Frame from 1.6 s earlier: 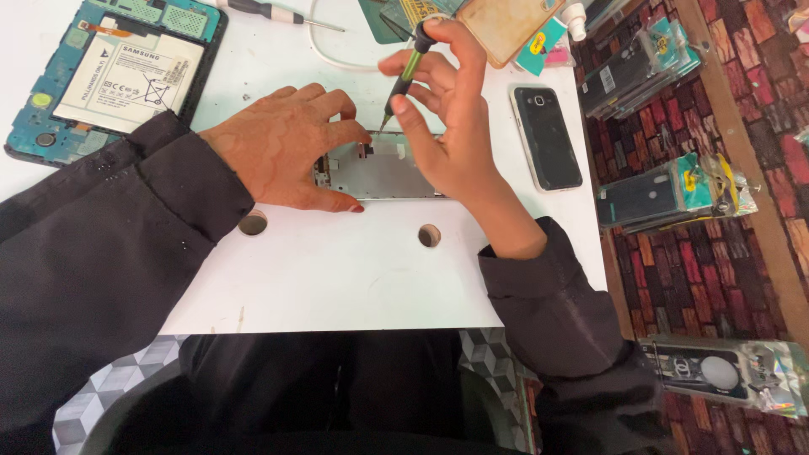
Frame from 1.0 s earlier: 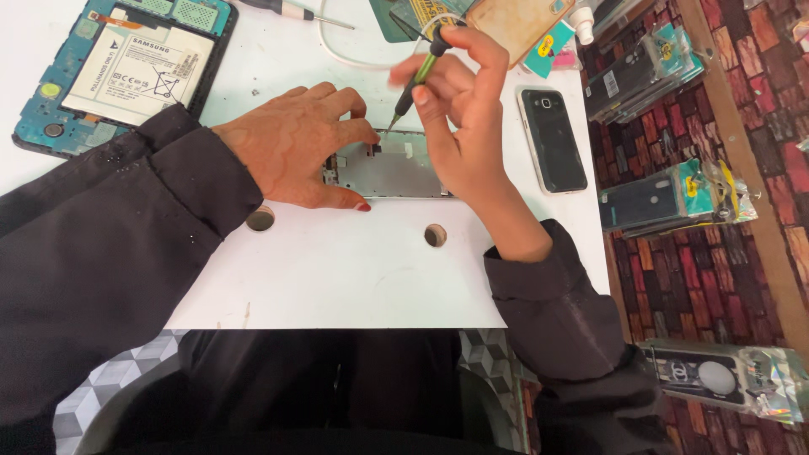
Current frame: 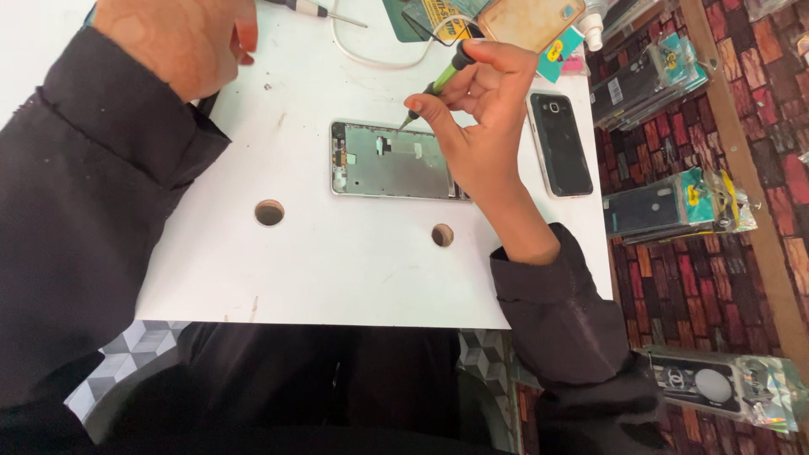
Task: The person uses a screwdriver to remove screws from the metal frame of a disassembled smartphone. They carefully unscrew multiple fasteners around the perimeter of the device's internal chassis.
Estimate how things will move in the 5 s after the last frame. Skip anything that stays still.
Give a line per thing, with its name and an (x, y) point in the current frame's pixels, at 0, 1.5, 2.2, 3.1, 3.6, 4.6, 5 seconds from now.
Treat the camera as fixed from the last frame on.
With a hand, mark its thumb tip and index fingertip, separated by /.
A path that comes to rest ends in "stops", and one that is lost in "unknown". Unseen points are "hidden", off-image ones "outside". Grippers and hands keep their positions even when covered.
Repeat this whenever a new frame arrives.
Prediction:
green and black precision screwdriver: (437, 85) (436, 89) (425, 111) (382, 149) (376, 146) (473, 85) (454, 99)
left hand: (229, 56)/(242, 46) (364, 108)/(354, 79) (378, 120)/(372, 82) (355, 74)/(368, 77) (361, 68)/(372, 73) (369, 176)/(354, 95) (374, 204)/(361, 119)
right hand: (412, 100)/(473, 52) (427, 102)/(453, 50) (406, 111)/(440, 64) (377, 163)/(371, 104) (366, 160)/(366, 94) (456, 111)/(492, 73) (441, 128)/(452, 119)

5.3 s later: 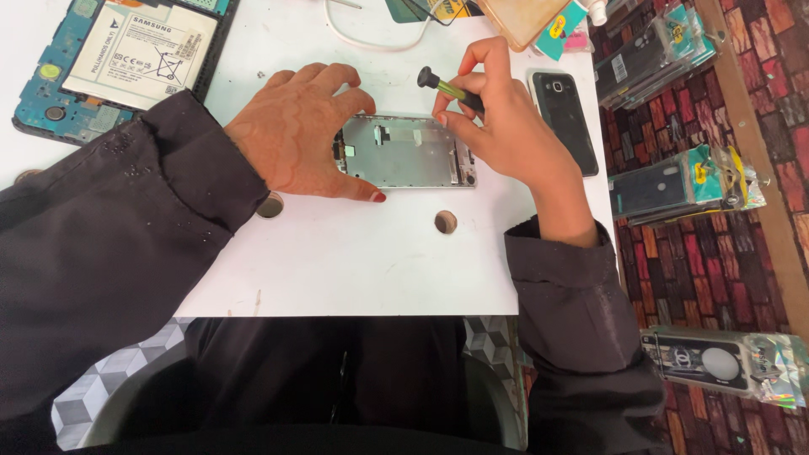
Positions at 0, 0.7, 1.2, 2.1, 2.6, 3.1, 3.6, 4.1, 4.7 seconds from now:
right hand: (441, 117)/(467, 73) (442, 115)/(456, 79) (444, 104)/(460, 72) (438, 120)/(451, 81) stops

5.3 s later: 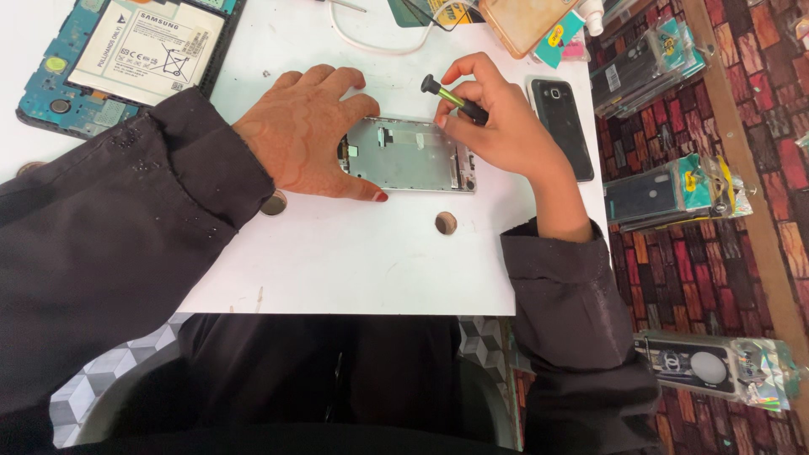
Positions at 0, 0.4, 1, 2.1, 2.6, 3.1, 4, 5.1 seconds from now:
green and black precision screwdriver: (456, 100) (458, 99) (460, 98) (459, 98) (464, 97) (463, 97) (463, 92) (483, 63)
right hand: (442, 123)/(450, 85) (442, 126)/(450, 86) (450, 121)/(448, 86) (444, 125)/(445, 86) (445, 127)/(451, 86) (450, 124)/(451, 87) (448, 104)/(452, 87) (487, 54)/outside

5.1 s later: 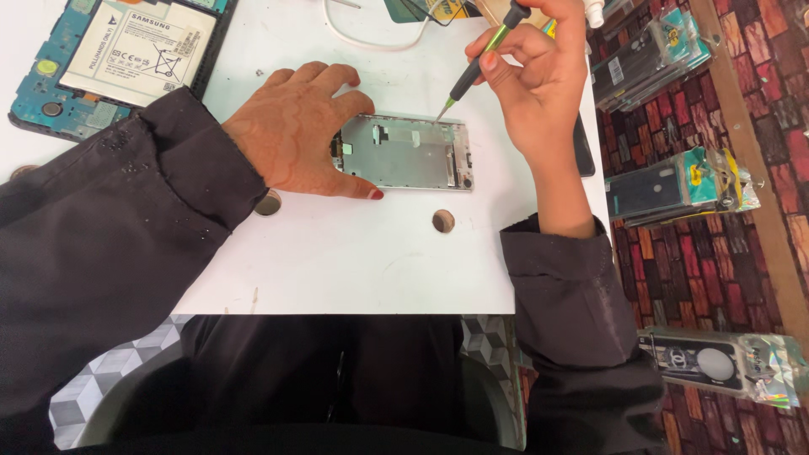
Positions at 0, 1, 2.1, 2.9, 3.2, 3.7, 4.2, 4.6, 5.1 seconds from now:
green and black precision screwdriver: (480, 61) (478, 59) (483, 65) (498, 71) (492, 68) (485, 66) stops
left hand: (371, 197)/(362, 112) (370, 196)/(362, 113) (391, 197)/(375, 99) (379, 194)/(363, 128) (378, 191)/(363, 121) (380, 192)/(363, 121) (387, 190)/(364, 121) stops
right hand: (484, 51)/outside (473, 61)/(511, 20) (461, 83)/(521, 24) (486, 81)/(544, 25) (484, 83)/(538, 32) (472, 83)/(526, 29) (464, 84)/(522, 36) (468, 80)/(529, 37) (473, 71)/(525, 36)

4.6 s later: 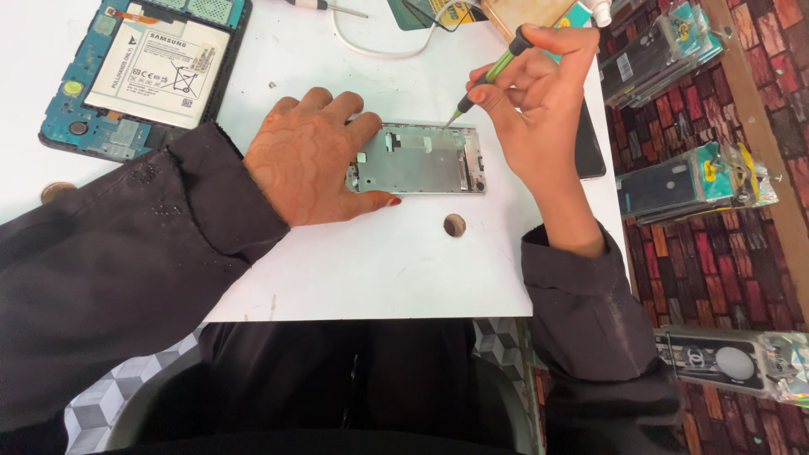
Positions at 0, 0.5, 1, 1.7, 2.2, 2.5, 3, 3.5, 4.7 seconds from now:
green and black precision screwdriver: (489, 76) (486, 74) (487, 63) (485, 63) (484, 65) (482, 66) (497, 58) (505, 55) (501, 46)
left hand: (390, 201)/(364, 133) (392, 202)/(362, 132) (239, 64)/(255, 46) (259, 72)/(269, 62) (249, 65)/(263, 52) (254, 75)/(266, 60) (269, 87)/(287, 72) (323, 82)/(326, 77) (368, 82)/(346, 78)
right hand: (468, 87)/(529, 42) (473, 78)/(525, 41) (470, 76)/(529, 24) (469, 72)/(526, 22) (465, 75)/(521, 22) (463, 76)/(518, 20) (480, 64)/(548, 11) (488, 65)/(554, 12) (496, 60)/(529, 10)

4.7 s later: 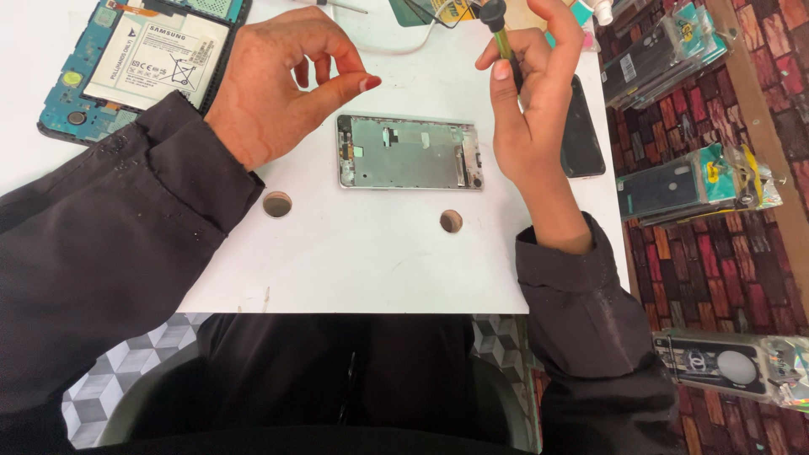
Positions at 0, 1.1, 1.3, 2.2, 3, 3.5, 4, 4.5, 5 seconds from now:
green and black precision screwdriver: (503, 45) (436, 134) (431, 138) (435, 124) (394, 169) (439, 106) (434, 112) (441, 107) (494, 64)
left hand: (371, 80)/(349, 76) (393, 137)/(387, 130) (396, 142)/(391, 129) (394, 114)/(387, 109) (371, 83)/(359, 81) (371, 85)/(359, 82) (372, 87)/(360, 84) (372, 88)/(358, 84) (373, 124)/(355, 115)
right hand: (498, 60)/(531, 10) (414, 124)/(409, 114) (414, 129)/(405, 120) (411, 113)/(406, 103) (404, 167)/(395, 165) (431, 116)/(439, 105) (427, 119)/(434, 113) (437, 115)/(438, 106) (471, 62)/(499, 17)

